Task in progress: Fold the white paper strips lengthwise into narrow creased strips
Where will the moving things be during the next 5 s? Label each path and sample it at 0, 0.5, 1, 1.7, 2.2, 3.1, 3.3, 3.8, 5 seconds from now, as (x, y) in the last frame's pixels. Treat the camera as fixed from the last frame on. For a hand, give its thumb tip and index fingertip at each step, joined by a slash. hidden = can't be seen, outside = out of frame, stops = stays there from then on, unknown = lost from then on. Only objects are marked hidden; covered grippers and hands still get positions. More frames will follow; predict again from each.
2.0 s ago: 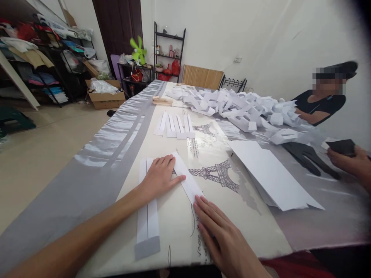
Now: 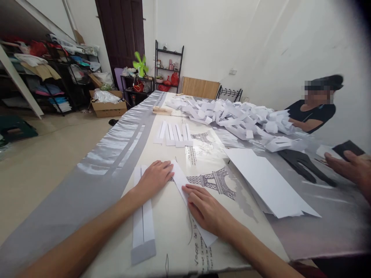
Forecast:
white paper strip, creased lengthwise: (191, 198) (191, 201) (188, 196) (188, 185) (190, 193) (184, 190) (189, 194) (187, 196) (186, 199)
left hand: (173, 171)/(174, 171) (172, 173)/(175, 168) (172, 178)/(176, 168) (168, 179)/(174, 173) (168, 183)/(170, 177) (172, 183)/(175, 178) (174, 185)/(176, 182) (169, 178)/(172, 180) (168, 177)/(171, 170)
right hand: (192, 202)/(183, 200) (182, 187)/(173, 179) (190, 205)/(181, 196) (194, 188)/(187, 180) (194, 193)/(186, 182) (187, 176)/(179, 177) (182, 179)/(181, 174) (173, 183)/(168, 173) (169, 196)/(166, 175)

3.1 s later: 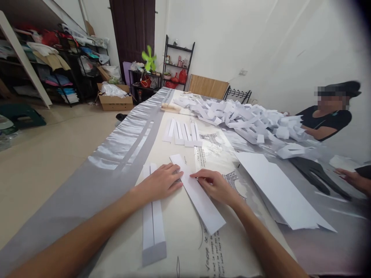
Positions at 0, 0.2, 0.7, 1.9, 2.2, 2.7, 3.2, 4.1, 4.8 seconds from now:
white paper strip, creased lengthwise: (195, 191) (200, 196) (199, 198) (197, 201) (198, 201) (196, 202) (196, 203) stops
left hand: (183, 183)/(185, 178) (186, 185)/(186, 182) (181, 177)/(183, 180) (179, 176)/(182, 169) (179, 178)/(182, 168) (180, 179)/(185, 167) (180, 178)/(185, 167) (179, 170)/(183, 164) (179, 170)/(181, 168)
right hand: (199, 177)/(190, 178) (193, 180)/(191, 174) (187, 183)/(180, 173) (180, 196)/(177, 174) (181, 197)/(179, 175) (179, 196)/(180, 172) (176, 198)/(180, 172) (186, 192)/(178, 177) (187, 191)/(179, 178)

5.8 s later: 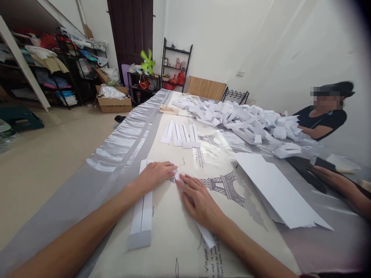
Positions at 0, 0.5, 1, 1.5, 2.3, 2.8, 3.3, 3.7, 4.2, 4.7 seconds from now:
white paper strip, creased lengthwise: (192, 204) (190, 202) (193, 207) (194, 208) (195, 207) (195, 189) (186, 185) (187, 185) (189, 178) (188, 181)
right hand: (185, 194)/(175, 182) (184, 204)/(179, 186) (210, 245)/(202, 222) (216, 249)/(204, 227) (223, 256)/(211, 236) (197, 190)/(196, 188) (192, 186)/(192, 189) (188, 186)/(188, 192) (203, 179)/(203, 182) (200, 180)/(201, 184)

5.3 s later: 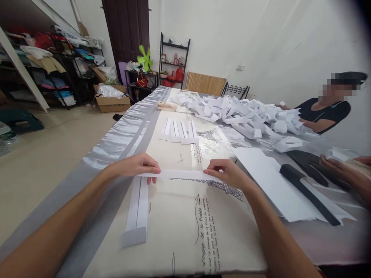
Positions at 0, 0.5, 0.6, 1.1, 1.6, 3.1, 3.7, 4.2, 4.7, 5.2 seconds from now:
white paper strip, creased lengthwise: (181, 175) (179, 171) (178, 170) (177, 169) (176, 164) (180, 187) (177, 186) (176, 186) (174, 184) (173, 181)
folded white paper strip with end tab: (139, 199) (139, 199) (139, 199) (139, 199) (139, 199) (164, 181) (162, 181) (159, 179) stops
left hand: (162, 171)/(155, 181) (152, 165)/(146, 175) (152, 165)/(144, 174) (153, 160)/(156, 162) (155, 159)/(156, 160) (165, 165)/(165, 158) (169, 169)/(168, 158) stops
right hand: (205, 171)/(211, 177) (208, 168)/(218, 178) (207, 169)/(215, 177) (198, 175)/(197, 176) (202, 167)/(203, 169) (182, 194)/(177, 186) (178, 192)/(174, 183) (180, 218)/(172, 192) (180, 224)/(178, 217) (179, 216)/(177, 222)

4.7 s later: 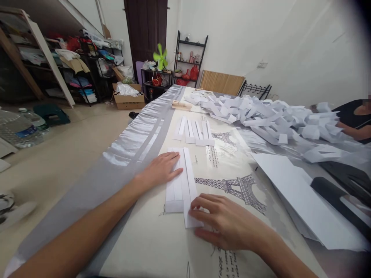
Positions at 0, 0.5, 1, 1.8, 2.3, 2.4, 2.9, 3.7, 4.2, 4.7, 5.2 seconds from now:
white paper strip, creased lengthwise: (189, 186) (188, 184) (188, 183) (188, 180) (189, 178) (189, 178) (189, 180) (187, 177) stops
left hand: (182, 169)/(182, 157) (182, 168)/(182, 157) (182, 168)/(182, 156) (182, 168)/(182, 157) (182, 168)/(182, 157) (182, 168)/(181, 156) (183, 167)/(187, 160) (192, 205)/(191, 195) (192, 203)/(191, 192) stops
right hand: (196, 231)/(193, 223) (195, 222)/(192, 227) (193, 217)/(191, 223) (187, 210)/(189, 218) (188, 206)/(186, 203) (188, 206)/(187, 204) (187, 206)/(199, 193) (198, 201)/(201, 207) (200, 205)/(198, 208) (207, 222)/(191, 214) (197, 209)/(191, 214)

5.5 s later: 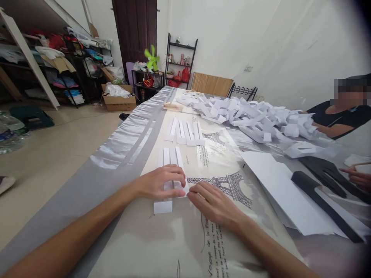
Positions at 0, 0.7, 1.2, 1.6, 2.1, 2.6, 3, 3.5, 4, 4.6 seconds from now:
white paper strip, creased lengthwise: (177, 170) (184, 166) (206, 145) (189, 132) stops
wide white paper sheet: (285, 191) (285, 191) (285, 191) (285, 191) (290, 182) (282, 182) (208, 183) (207, 200) (201, 204) (198, 205)
left hand: (186, 197)/(185, 192) (190, 189)/(189, 193) (170, 160)/(169, 165) (166, 162)/(165, 166) (167, 161)/(166, 165) (167, 160)/(164, 165) (167, 156)/(165, 162) (185, 185)/(190, 178) (179, 174)/(179, 177) (178, 174)/(178, 178)
right hand: (195, 198)/(186, 201) (206, 189)/(196, 190) (221, 161)/(214, 159) (203, 153)/(199, 146) (267, 182)/(264, 190) (248, 156)/(243, 165) (207, 170)/(208, 176) (200, 175)/(193, 163) (189, 185)/(181, 172) (185, 185)/(180, 172)

